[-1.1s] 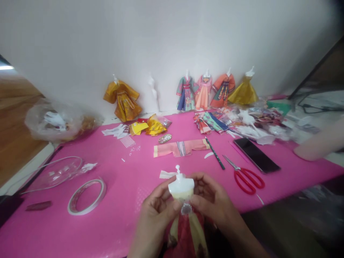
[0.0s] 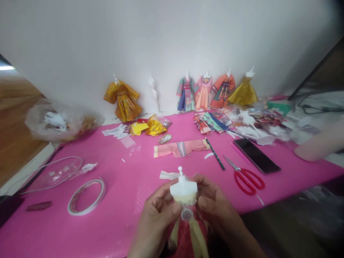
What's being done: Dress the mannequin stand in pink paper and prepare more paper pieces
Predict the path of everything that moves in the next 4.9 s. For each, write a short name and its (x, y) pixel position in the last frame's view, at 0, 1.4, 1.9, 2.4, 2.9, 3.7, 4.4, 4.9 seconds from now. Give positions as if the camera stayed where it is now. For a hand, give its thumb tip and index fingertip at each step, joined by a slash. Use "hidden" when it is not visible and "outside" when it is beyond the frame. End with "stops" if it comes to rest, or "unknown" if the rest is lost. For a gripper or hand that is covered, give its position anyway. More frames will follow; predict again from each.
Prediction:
mannequin in pink and cream dress: (187, 231) (191, 232) (187, 218) (189, 213) (189, 212) (184, 212) (156, 126) (178, 107)
left hand: (184, 200)/(180, 177) (190, 208)/(183, 179) (179, 195)/(175, 160) (184, 187)/(182, 162) (188, 187)/(183, 162) (179, 188)/(177, 161) (159, 84)/(154, 74) (179, 84)/(179, 82)
right hand: (198, 202)/(189, 184) (189, 189)/(190, 188) (186, 168)/(194, 177) (189, 161)/(196, 170) (191, 165)/(190, 169) (193, 182)/(184, 164) (199, 141)/(197, 142) (195, 144)/(195, 150)

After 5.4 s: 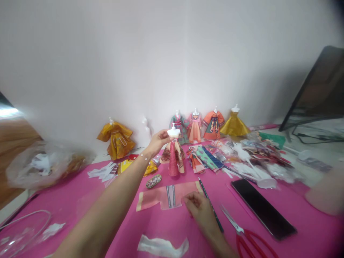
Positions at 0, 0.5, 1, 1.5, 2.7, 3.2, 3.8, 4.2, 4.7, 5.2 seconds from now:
yellow paper strip with white back: (163, 247) (163, 247) (163, 247) (163, 247) (172, 249) (174, 251) outside outside outside outside
right hand: (184, 197)/(185, 203) (184, 197)/(185, 203) (185, 197)/(185, 203) (185, 198)/(185, 203) (184, 203)/(184, 207) (170, 234)/(166, 229) (167, 252)/(167, 236) (166, 242)/(168, 234) (194, 208)/(196, 198) outside/(154, 248)

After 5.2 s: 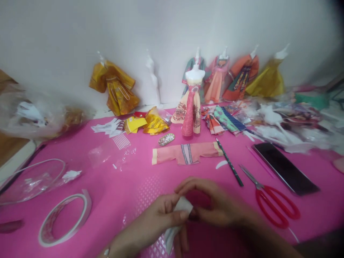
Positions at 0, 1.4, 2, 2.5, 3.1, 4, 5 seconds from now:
yellow paper strip with white back: (179, 216) (178, 188) (179, 178) (183, 182) (177, 184) (190, 184) (186, 181)
left hand: (193, 213)/(195, 223) (173, 184)/(169, 198) (165, 175)/(167, 185) (167, 181)/(168, 179) (187, 219)/(188, 189) (180, 201)/(180, 189) (185, 210)/(184, 190)
right hand: (191, 213)/(179, 199) (189, 190)/(197, 196) (197, 175)/(200, 181) (199, 174)/(199, 177) (197, 195)/(189, 195) (218, 200)/(205, 180) (213, 203)/(200, 187)

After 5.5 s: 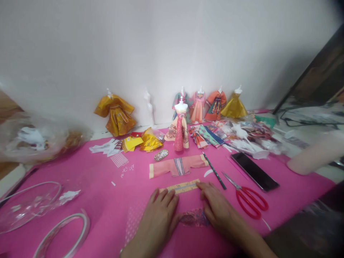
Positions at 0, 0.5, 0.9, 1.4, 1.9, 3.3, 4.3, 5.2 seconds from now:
purple patterned paper piece: (194, 218) (194, 218) (199, 216) (206, 213) (209, 214) hidden (200, 217) (201, 224)
narrow dark pink paper piece: (185, 219) (185, 219) (188, 218) (182, 209) (186, 206) hidden (210, 202) (207, 199)
left hand: (179, 212)/(180, 198) (176, 206)/(179, 199) (182, 215)/(181, 219) (181, 207)/(178, 213) (185, 208)/(184, 210) (193, 223)/(191, 230) (191, 226)/(197, 230) (192, 244)/(204, 228)
right hand: (209, 202)/(198, 187) (217, 200)/(210, 200) (213, 209)/(213, 210) (216, 208)/(218, 207) (214, 216)/(207, 204) (191, 213)/(183, 206) (210, 200)/(206, 200) (209, 199)/(202, 196)

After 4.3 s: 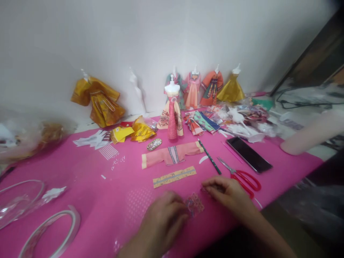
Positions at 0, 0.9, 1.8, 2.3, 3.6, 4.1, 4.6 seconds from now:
purple patterned paper piece: (194, 205) (195, 210) (193, 209) (193, 211) (197, 218) (194, 209) (191, 200)
narrow dark pink paper piece: (205, 188) (201, 186) (199, 193) (196, 191) stops
left hand: (185, 214)/(191, 217) (187, 228)/(198, 213) (184, 225)/(196, 209) (188, 226)/(198, 201) (195, 237)/(201, 204) unknown
right hand: (204, 187)/(201, 187) (203, 186)/(196, 184) (205, 196)/(203, 200) (204, 199)/(199, 201) (207, 203)/(202, 209) (208, 196)/(204, 202) (207, 198)/(204, 205)

